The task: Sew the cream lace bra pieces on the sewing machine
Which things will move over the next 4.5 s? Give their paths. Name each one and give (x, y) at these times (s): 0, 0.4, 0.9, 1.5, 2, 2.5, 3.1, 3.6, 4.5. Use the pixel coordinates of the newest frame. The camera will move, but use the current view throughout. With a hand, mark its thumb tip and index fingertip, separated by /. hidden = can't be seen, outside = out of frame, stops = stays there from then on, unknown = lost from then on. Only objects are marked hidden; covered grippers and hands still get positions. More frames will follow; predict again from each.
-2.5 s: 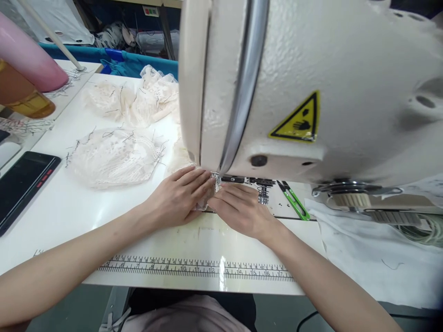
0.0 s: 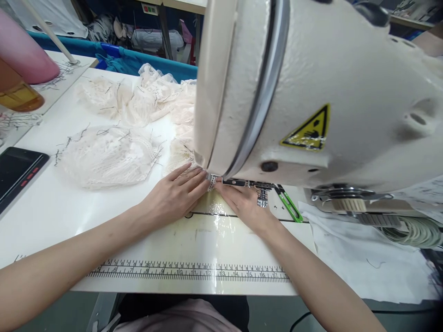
cream lace bra piece: (188, 159) (189, 157) (188, 157) (187, 151) (186, 152) (190, 151) (207, 146) (198, 146) (198, 146)
cream lace bra piece: (108, 157) (108, 157) (108, 157) (108, 157) (108, 157) (108, 157) (108, 157) (115, 153) outside
left hand: (201, 190)/(209, 182) (199, 191)/(212, 182) (201, 189)/(213, 182) (200, 189)/(210, 182) (202, 189)/(209, 178) (201, 190)/(208, 179) (211, 123)/(214, 120) (126, 165)/(126, 167) unknown
right hand: (220, 188)/(214, 189) (220, 185)/(218, 186) (221, 184)/(222, 184) (217, 195)/(213, 184) (215, 195)/(213, 183) (224, 188)/(222, 181) (243, 186)/(224, 181) (238, 188)/(224, 178) (227, 184)/(224, 182)

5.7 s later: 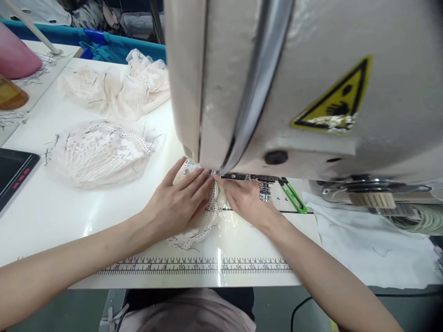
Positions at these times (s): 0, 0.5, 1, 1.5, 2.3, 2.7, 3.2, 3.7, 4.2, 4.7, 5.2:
cream lace bra piece: (194, 205) (194, 203) (193, 200) (194, 194) (193, 188) (191, 184) (191, 182) (192, 183) stops
green thread snips: (293, 196) (293, 196) (293, 196) (293, 196) (293, 196) (293, 196) (289, 190) (285, 191) (284, 190) (273, 198) (231, 183)
left hand: (209, 196)/(216, 180) (209, 196)/(216, 179) (208, 195)/(217, 178) (209, 197)/(220, 179) (207, 199)/(216, 180) (207, 199)/(213, 180) (213, 169)/(211, 166) (210, 167)/(214, 168) stops
right hand: (229, 184)/(214, 180) (229, 184)/(215, 180) (227, 183)/(215, 177) (235, 184)/(219, 183) (228, 185)/(215, 184) (229, 184)/(217, 179) (289, 199)/(277, 189) (297, 210)/(280, 197) (296, 209)/(279, 192) (282, 210)/(264, 188) (226, 188)/(220, 175)

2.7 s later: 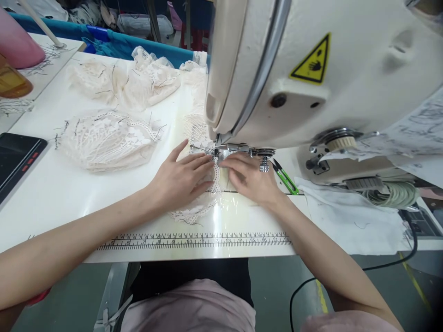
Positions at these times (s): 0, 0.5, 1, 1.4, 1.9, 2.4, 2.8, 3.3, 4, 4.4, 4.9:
green thread snips: (285, 178) (285, 173) (281, 176) (280, 175) (271, 180) (233, 168) stops
left hand: (213, 178)/(217, 163) (216, 154)/(214, 152) stops
right hand: (232, 166)/(221, 163) (284, 179)/(274, 172) (292, 189)/(276, 180) (290, 188)/(275, 175) (279, 185)/(263, 169) (230, 169)/(223, 160) (229, 165)/(222, 159) (229, 164)/(220, 163) (229, 164)/(221, 161) (229, 164)/(221, 159) (229, 165)/(223, 157)

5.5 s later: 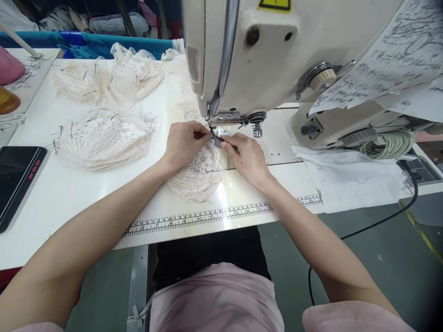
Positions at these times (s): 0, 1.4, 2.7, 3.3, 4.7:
green thread snips: (227, 143) (229, 145) (258, 141) (271, 143) (271, 143)
left hand: (208, 135)/(212, 137) (206, 137)/(210, 138) (155, 218)/(168, 213) (215, 159)/(216, 144) (216, 159)/(216, 144)
right hand: (225, 143)/(219, 139) (228, 145)/(219, 140) (253, 139)/(245, 139) (232, 150)/(218, 148) (231, 149)/(218, 147)

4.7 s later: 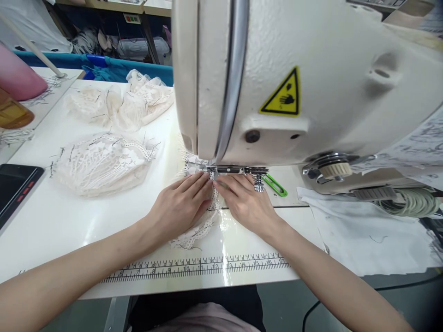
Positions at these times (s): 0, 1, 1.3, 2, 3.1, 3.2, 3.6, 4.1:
cream lace bra piece: (195, 189) (194, 184) (196, 185) (196, 182) (197, 179) (197, 178) (198, 174) (194, 172)
left hand: (212, 199)/(214, 182) (178, 224)/(183, 214) (202, 207)/(196, 208) (196, 205)/(204, 210) (210, 211)/(213, 184) (210, 210)/(214, 184) (208, 205)/(216, 185) (204, 201)/(211, 194)
right hand: (230, 189)/(216, 184) (223, 210)/(213, 206) (217, 207)/(218, 210) (229, 205)/(216, 204) (219, 203)/(210, 204) (220, 201)/(210, 203) (224, 196)/(215, 198) (219, 198)/(212, 197)

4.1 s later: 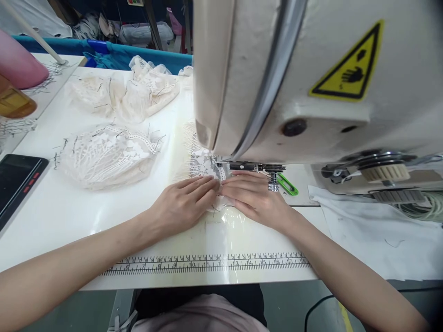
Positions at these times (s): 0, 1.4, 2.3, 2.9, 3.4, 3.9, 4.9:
cream lace bra piece: (201, 168) (199, 163) (198, 157) (196, 158) (196, 156) (196, 156) (194, 162)
left hand: (210, 198)/(218, 191) (208, 192)/(217, 177) (213, 190)/(219, 175) (206, 188)/(212, 183) (202, 188)/(217, 172) (199, 187)/(214, 177) (209, 192)/(217, 173)
right hand: (227, 195)/(219, 194) (229, 185)/(218, 185) (232, 179)/(220, 177) (228, 181)/(216, 181) (219, 186)/(214, 189) (219, 186)/(213, 193) (229, 183)/(219, 184)

